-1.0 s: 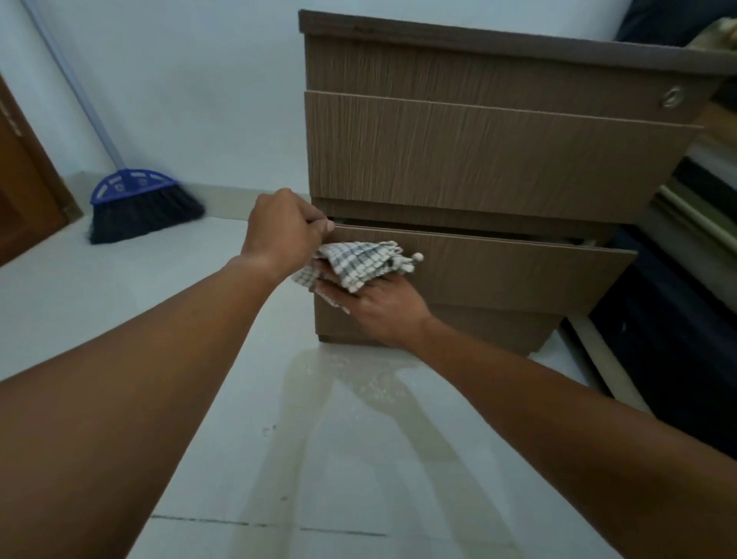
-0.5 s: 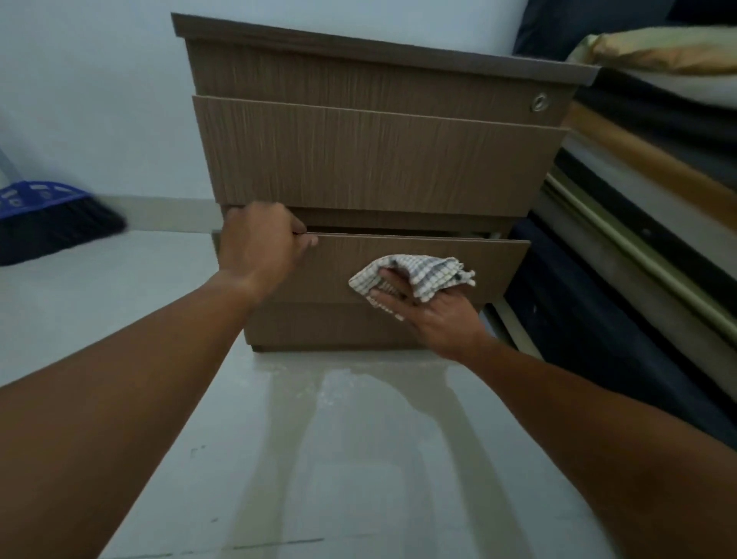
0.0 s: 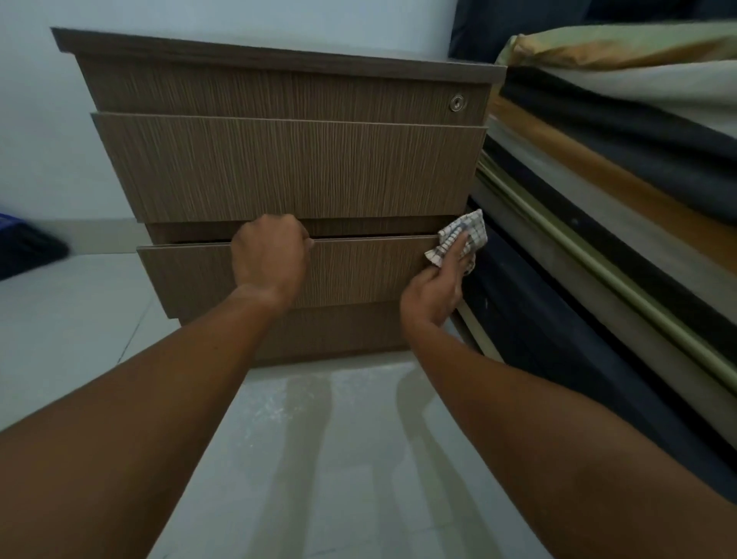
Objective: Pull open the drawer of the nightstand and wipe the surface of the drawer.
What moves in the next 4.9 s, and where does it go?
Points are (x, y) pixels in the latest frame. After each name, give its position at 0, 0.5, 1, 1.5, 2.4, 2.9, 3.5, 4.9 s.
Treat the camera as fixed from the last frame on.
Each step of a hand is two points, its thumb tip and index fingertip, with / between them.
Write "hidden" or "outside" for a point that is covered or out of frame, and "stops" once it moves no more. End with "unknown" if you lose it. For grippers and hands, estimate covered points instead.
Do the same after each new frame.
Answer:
checkered cloth: (461, 239) (354, 322) (372, 287) (316, 316) (430, 340) (423, 358) (380, 324) (208, 348)
brown wood-grain drawer: (317, 332) (317, 332) (312, 331) (311, 339) (321, 356) (321, 354) (311, 358) (304, 351)
left hand: (311, 233)/(303, 239) (296, 272)/(304, 245) (279, 310)/(280, 308) (279, 320)/(267, 331) (279, 351)/(271, 348) (264, 348)/(263, 332) (263, 352)/(263, 336) (173, 320)/(188, 333)
right hand: (437, 266)/(468, 233) (367, 304)/(366, 305) (379, 289)/(375, 267) (315, 341)/(318, 310) (416, 337)/(437, 337) (403, 355)/(409, 354) (363, 351)/(369, 310) (242, 379)/(197, 372)

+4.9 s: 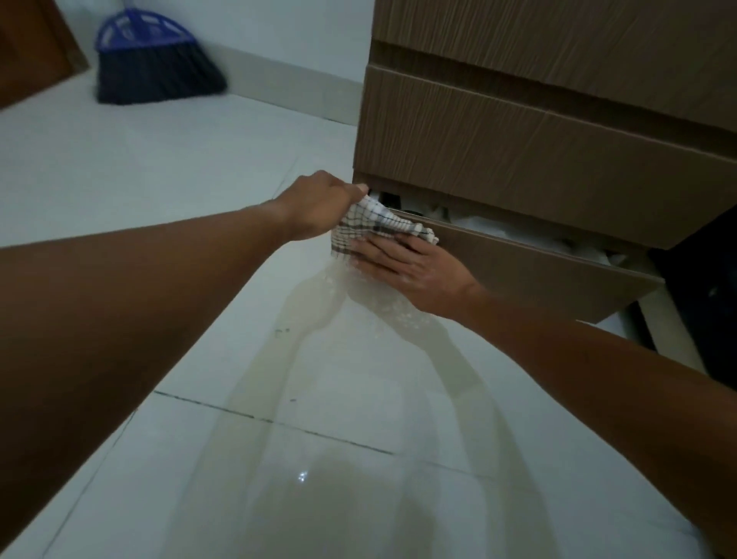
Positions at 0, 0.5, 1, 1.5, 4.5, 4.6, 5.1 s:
checkered cloth: (374, 227) (378, 223) (430, 264) (399, 228) (556, 252) (530, 263) outside
brown wood-grain drawer: (501, 267) (501, 272) (503, 271) (498, 269) (477, 245) (478, 248) (506, 245)
left hand: (370, 181)/(367, 203) (385, 164)/(347, 205) (388, 170)/(364, 208) (379, 184)/(362, 209) (414, 238)/(424, 199) (414, 241)/(423, 202) (686, 23)/(685, 27)
right hand: (397, 272)/(359, 248) (371, 251)/(346, 226) (450, 295)/(423, 271) (397, 261)/(367, 236) (589, 244)/(586, 246) (567, 256)/(560, 252) outside

